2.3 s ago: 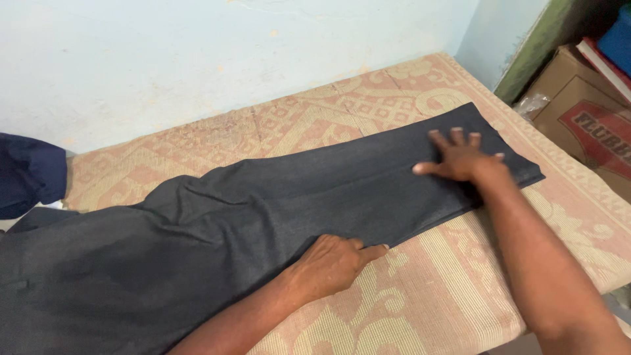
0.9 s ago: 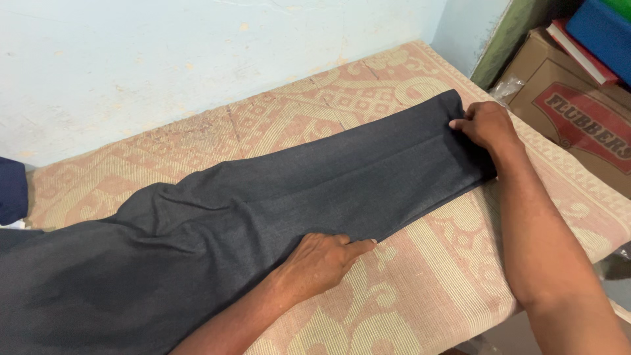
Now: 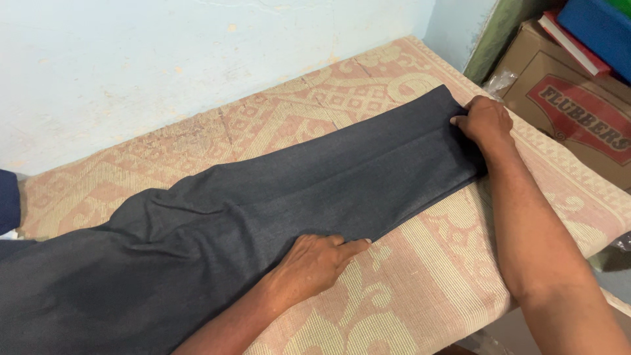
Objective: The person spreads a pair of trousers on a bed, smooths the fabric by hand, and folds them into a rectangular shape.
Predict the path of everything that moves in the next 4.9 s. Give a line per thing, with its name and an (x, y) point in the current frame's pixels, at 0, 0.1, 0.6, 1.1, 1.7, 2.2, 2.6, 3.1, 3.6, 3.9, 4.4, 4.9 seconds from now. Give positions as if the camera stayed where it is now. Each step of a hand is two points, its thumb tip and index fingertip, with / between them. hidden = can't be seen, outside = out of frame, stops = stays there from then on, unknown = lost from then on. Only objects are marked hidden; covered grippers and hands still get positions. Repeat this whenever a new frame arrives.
dark grey trousers: (242, 232) (242, 232) (243, 230) (242, 233) (240, 241) (232, 249) (221, 255) (226, 249) (236, 245) (248, 237) (252, 230) (259, 232)
left hand: (346, 257)/(364, 245) (346, 257)/(364, 245) (341, 255)/(361, 243) (336, 260)/(361, 246) (126, 276)/(103, 251) (164, 287)/(157, 268) outside/(104, 335) outside (149, 253)/(143, 228) (189, 181)/(194, 159) (186, 212)/(196, 202) (181, 202)/(199, 186)
right hand: (454, 122)/(469, 110) (454, 122)/(471, 110) (457, 115)/(472, 111) (438, 124)/(466, 102) (290, 282)/(265, 204) (289, 283)/(265, 207) (285, 285)/(262, 207) (290, 289)/(262, 206) (236, 349)/(210, 324) (251, 322)/(241, 313) (254, 334)/(245, 319) (255, 327)/(241, 314)

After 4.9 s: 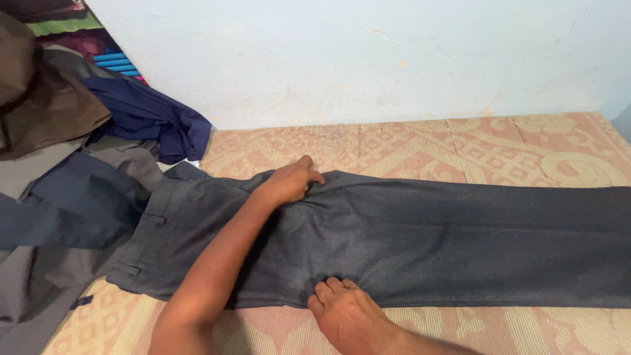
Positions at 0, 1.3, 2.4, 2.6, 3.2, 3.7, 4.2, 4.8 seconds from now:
left hand: (305, 187)/(323, 180) (305, 182)/(311, 180) (296, 200)/(293, 184) (290, 200)/(286, 189) (279, 151)/(279, 154) (298, 155)/(298, 154) (310, 225)/(306, 191) (233, 196)/(218, 181)
right hand: (326, 316)/(317, 299) (325, 320)/(321, 303) (326, 321)/(323, 306) (323, 319)/(321, 308) (328, 322)/(323, 311) (327, 323)/(324, 310) (331, 314)/(320, 302) (460, 218)/(475, 202)

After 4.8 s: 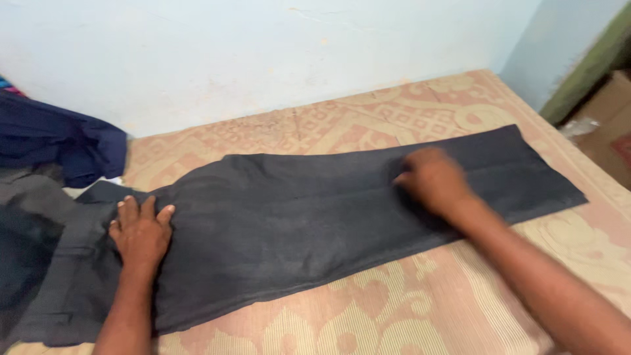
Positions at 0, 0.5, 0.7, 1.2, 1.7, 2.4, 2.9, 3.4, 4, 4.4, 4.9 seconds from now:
dark grey trousers: (301, 219) (300, 222) (308, 222) (319, 213) (317, 216) (295, 211) (286, 222) stops
left hand: (171, 208)/(150, 196) (177, 205)/(155, 190) (294, 213)/(280, 184) (398, 221)/(384, 187) (397, 220)/(384, 191) (379, 243)/(367, 203) (102, 261)/(77, 276) (80, 260)/(72, 274) (63, 237)/(48, 252) (123, 205)/(109, 206) (99, 211)/(77, 204)
right hand: (399, 180)/(408, 163) (504, 150)/(543, 150) (503, 149)/(542, 147) (543, 143)/(572, 143) (556, 154)/(582, 159) (329, 208)/(326, 180) (305, 264)/(299, 216) (309, 272)/(303, 218) (316, 286)/(299, 219) stops

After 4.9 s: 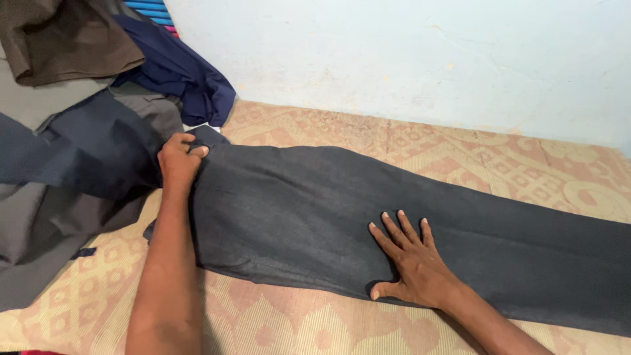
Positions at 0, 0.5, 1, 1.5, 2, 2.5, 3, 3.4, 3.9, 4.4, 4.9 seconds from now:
dark grey trousers: (363, 227) (365, 228) (370, 228) (377, 232) (438, 249) (453, 249) (456, 249) (428, 241) (439, 245) stops
left hand: (205, 149)/(192, 137) (374, 235)/(370, 198) (209, 211)/(180, 192) (181, 212)/(159, 213) (447, 282)/(438, 249) (380, 226)/(369, 188) (334, 192)/(311, 192) (290, 176)/(277, 177) (332, 196)/(311, 168) (390, 248)/(391, 214) (298, 195)/(274, 196)
right hand: (370, 300)/(372, 226) (372, 300)/(374, 227) (375, 293)/(376, 227) (428, 238)/(450, 197) (466, 205)/(422, 205) (418, 233)/(445, 190) (427, 229)/(450, 201) (395, 253)/(405, 218) (390, 262)/(393, 223) (398, 259)/(404, 217) (384, 269)/(391, 225)

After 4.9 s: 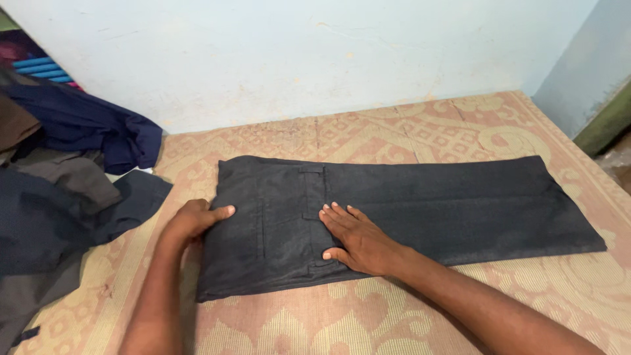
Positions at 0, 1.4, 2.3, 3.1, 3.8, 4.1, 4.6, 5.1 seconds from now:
dark grey trousers: (373, 219) (403, 216) (453, 208) (415, 215) (367, 219) (363, 219) (427, 210) (357, 205)
left hand: (234, 211)/(213, 218) (296, 155)/(306, 161) (427, 216)/(410, 183) (240, 174)/(288, 181) (223, 209)/(216, 181) (219, 203)/(204, 187) (290, 203)/(287, 211) (252, 206)/(242, 207)
right hand: (324, 256)/(323, 213) (375, 192)/(364, 179) (459, 181)/(464, 179) (285, 155)/(297, 140) (307, 202)/(333, 196) (307, 201)/(336, 180) (510, 182)/(533, 176) (431, 192)/(445, 179)

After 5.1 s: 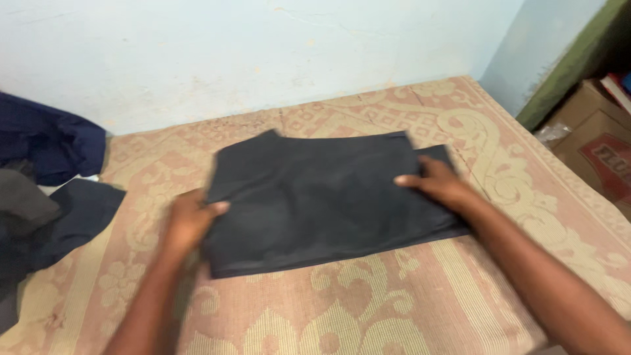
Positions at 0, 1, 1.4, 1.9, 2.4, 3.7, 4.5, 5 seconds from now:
dark grey trousers: (330, 199) (310, 212) (301, 211) (297, 216) (302, 211) (304, 210) (330, 204) (330, 205)
left hand: (222, 210)/(211, 212) (209, 212)/(192, 219) (189, 223)/(182, 235) (159, 229)/(147, 228) (319, 234)/(317, 201) (213, 261)/(186, 249) (319, 227)/(306, 197) (279, 205)/(273, 181)
right hand: (399, 180)/(411, 167) (404, 186)/(412, 180) (391, 168)/(402, 169) (384, 193)/(391, 180) (380, 192)/(387, 178) (346, 211)/(355, 161) (267, 326)/(300, 291) (274, 268)/(295, 279)

